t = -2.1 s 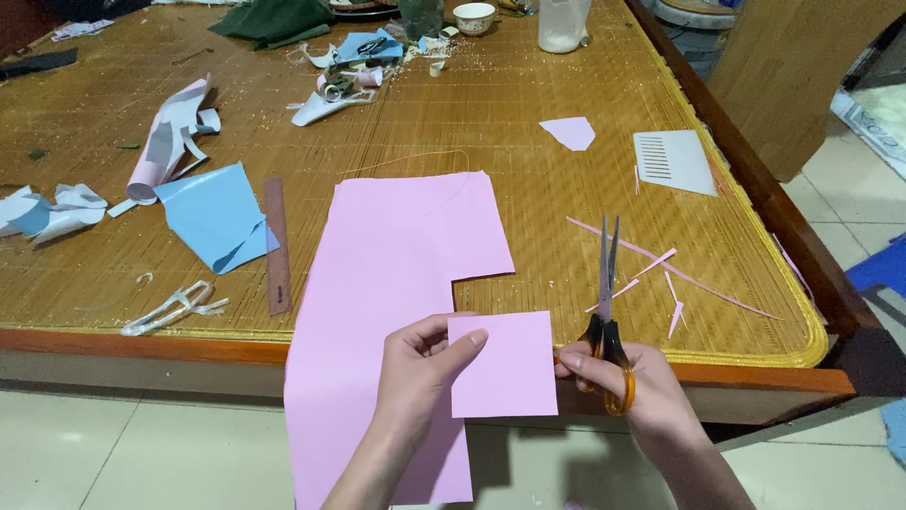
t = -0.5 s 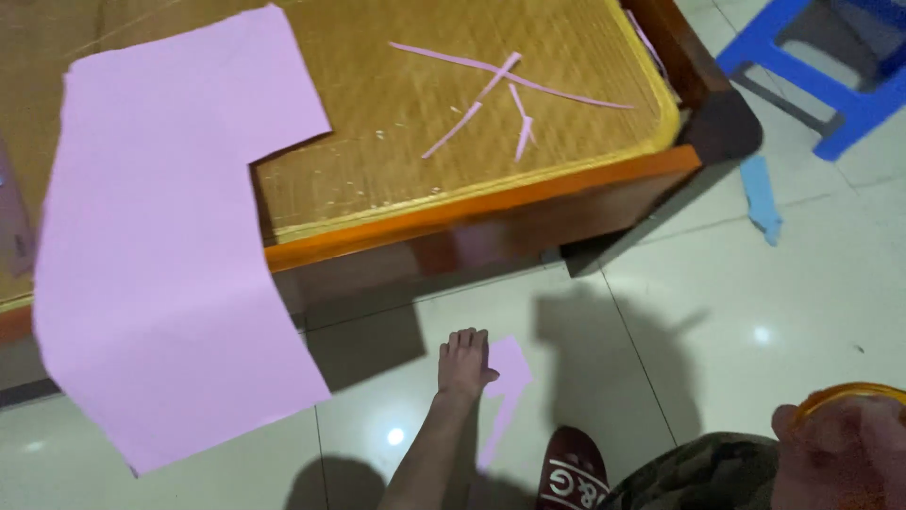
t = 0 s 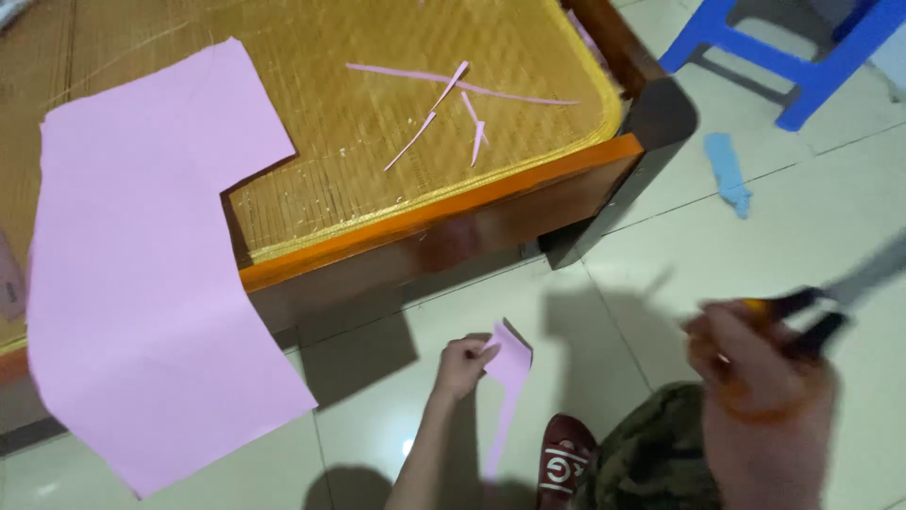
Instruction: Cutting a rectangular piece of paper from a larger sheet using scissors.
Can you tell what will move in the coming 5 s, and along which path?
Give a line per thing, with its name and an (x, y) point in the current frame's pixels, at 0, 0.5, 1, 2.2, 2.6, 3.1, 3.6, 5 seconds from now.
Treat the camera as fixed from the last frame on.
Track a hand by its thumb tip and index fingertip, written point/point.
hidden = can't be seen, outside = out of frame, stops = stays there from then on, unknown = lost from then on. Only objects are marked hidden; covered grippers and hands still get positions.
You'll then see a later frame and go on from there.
small pink paper square: (508, 353) (524, 360) (536, 352) (386, 319) (394, 320) (416, 341) (412, 333) (405, 340)
orange and black handled scissors: (825, 302) (610, 307) (603, 294) (543, 253) (520, 261) (470, 296) stops
left hand: (496, 351)/(491, 361) (492, 379)/(476, 419) (448, 395)/(482, 401) (371, 336)/(352, 350) (378, 339)/(374, 321) (394, 344)/(385, 357) (394, 352)/(391, 343) (403, 359)/(407, 350)
right hand: (704, 324)/(736, 339) (573, 360)/(569, 344) (575, 345)/(585, 340) (510, 291)/(510, 293) (490, 304)/(491, 303) (449, 351)/(459, 348) (450, 342)/(459, 336) (444, 340)/(455, 336)

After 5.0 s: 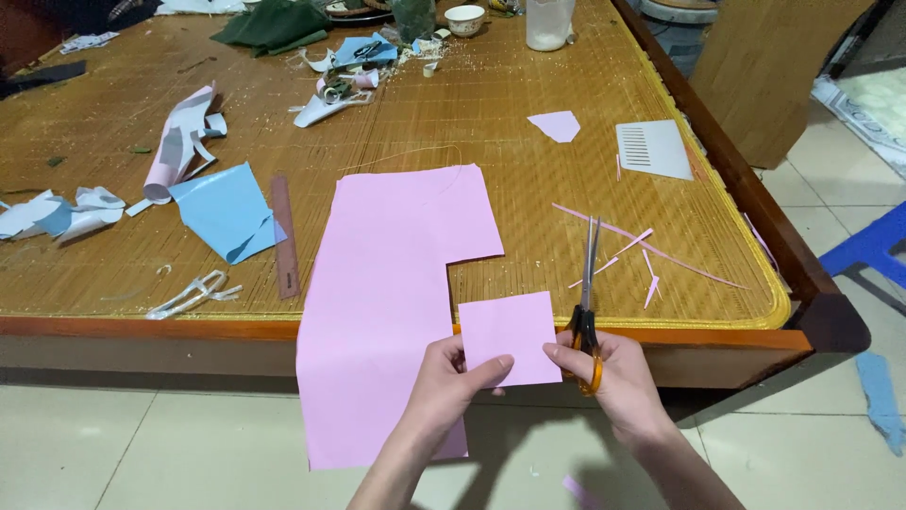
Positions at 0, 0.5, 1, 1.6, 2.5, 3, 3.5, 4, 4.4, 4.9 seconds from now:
small pink paper square: (510, 340) (508, 339) (511, 334) (467, 316) (453, 307) (466, 293) (516, 333) (515, 348) (455, 308) (439, 297)
orange and black handled scissors: (585, 309) (586, 309) (591, 306) (566, 331) (523, 373) (583, 312) (580, 314) (596, 305) (555, 364) (532, 373)
left hand: (508, 358)/(510, 350) (475, 327)/(472, 342) (466, 318)/(455, 349) (483, 331)/(477, 323) (470, 323)/(461, 322) (443, 312)/(470, 293) (514, 354)/(521, 346) (516, 366)/(512, 344) (464, 323)/(458, 305) (448, 309)/(441, 294)
right hand: (548, 349)/(558, 349) (551, 353)/(559, 357) (553, 351)/(561, 353) (543, 363)/(540, 369) (505, 402)/(511, 423) (544, 345)/(533, 342) (546, 353)/(547, 356) (558, 347)/(563, 348) (533, 389)/(548, 400) (508, 400)/(531, 419)

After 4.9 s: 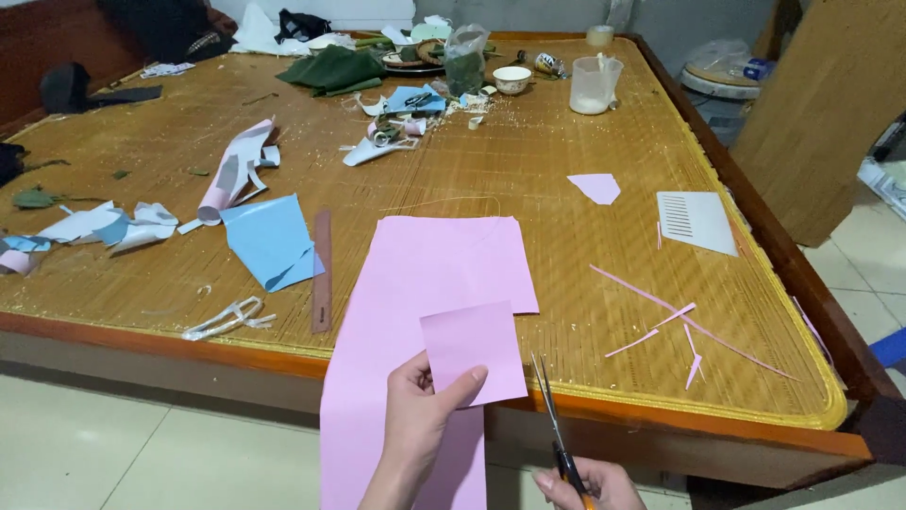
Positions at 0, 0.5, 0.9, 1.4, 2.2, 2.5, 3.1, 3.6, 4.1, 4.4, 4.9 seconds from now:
small pink paper square: (474, 356) (489, 352) (545, 381) (553, 414) (535, 384) (542, 396) (548, 419) (550, 420) (550, 419) (549, 407) (550, 407)
orange and black handled scissors: (559, 445) (617, 392) (635, 373) (639, 367) (660, 359) (663, 359) (632, 373) (634, 372) (636, 372) (642, 367) (627, 372)
left hand: (483, 370)/(476, 352) (474, 361)/(480, 383) (525, 396)/(535, 410) (524, 422)/(506, 428) (507, 392)/(477, 407) (514, 405)/(511, 399) (521, 413)/(480, 427) (521, 411)/(479, 427) (521, 410)/(483, 428) (519, 408)/(486, 421) (527, 431)/(526, 414)
right hand: (532, 472)/(555, 497) (569, 428)/(561, 410) (579, 407)/(590, 415) (592, 403)/(602, 402) (614, 391)/(610, 396) (617, 389)/(612, 390) (592, 412)/(594, 412) (592, 412)/(597, 418) (593, 411)/(599, 417) (602, 403)/(602, 407) (585, 413)/(592, 421)

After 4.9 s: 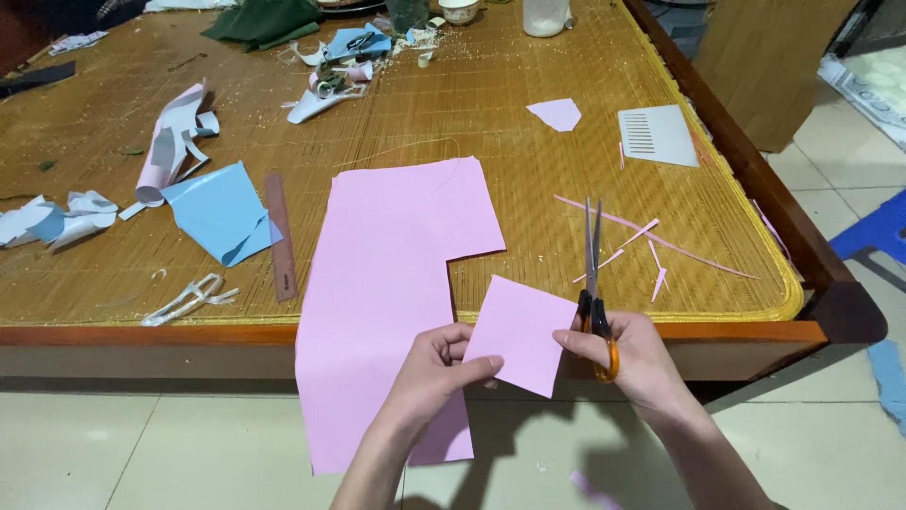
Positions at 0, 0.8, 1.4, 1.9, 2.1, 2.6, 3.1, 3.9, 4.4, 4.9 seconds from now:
small pink paper square: (520, 336) (509, 362) (514, 339) (509, 330) (508, 332) (435, 288) (442, 292) stops
orange and black handled scissors: (592, 292) (583, 295) (585, 302) (593, 298) (594, 300) (525, 357) stops
left hand: (499, 361)/(497, 345) (493, 355)/(495, 349) (507, 341)/(510, 326) (510, 348)/(494, 312) (518, 356)/(517, 329) (461, 320)/(442, 278) (468, 322)/(447, 277) stops
right hand: (554, 336)/(562, 343) (570, 325)/(548, 340) (542, 346)/(551, 352) (547, 341)/(558, 349) (548, 340)/(557, 346) (505, 394)/(518, 405) (502, 393)/(523, 415) stops

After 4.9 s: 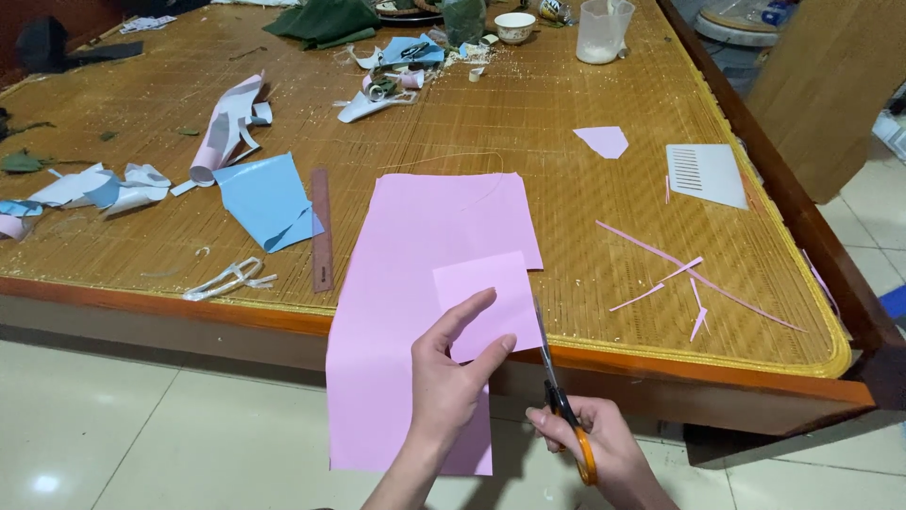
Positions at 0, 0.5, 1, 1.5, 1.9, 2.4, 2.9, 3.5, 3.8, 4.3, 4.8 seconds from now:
left hand: (510, 338)/(493, 295) (511, 338)/(493, 293) (504, 332)/(492, 292) (484, 319)/(458, 272) (469, 312)/(432, 264) (468, 311)/(439, 269) stops

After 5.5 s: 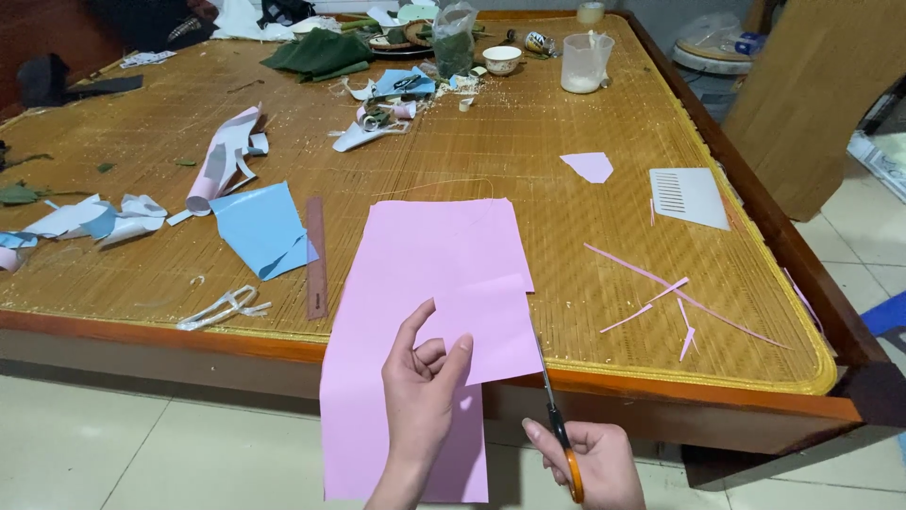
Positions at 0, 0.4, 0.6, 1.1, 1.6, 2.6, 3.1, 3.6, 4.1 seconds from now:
small pink paper square: (487, 330) (490, 334) (490, 333) (495, 335) (499, 339) (505, 344) (509, 347) stops
left hand: (464, 340)/(436, 300) (468, 341)/(441, 302) (469, 341)/(443, 302) (473, 343)/(446, 303) (476, 345)/(452, 306) (482, 349)/(458, 311) (486, 351)/(464, 313) (490, 353)/(467, 314) (493, 355)/(470, 316)
right hand: (525, 424)/(552, 465) (527, 422)/(567, 470) (527, 422)/(575, 472) (528, 418)/(566, 464) (530, 418)/(575, 467) (532, 415)/(569, 464) (532, 411)/(572, 461) (533, 409)/(570, 461) (538, 409)/(564, 457)

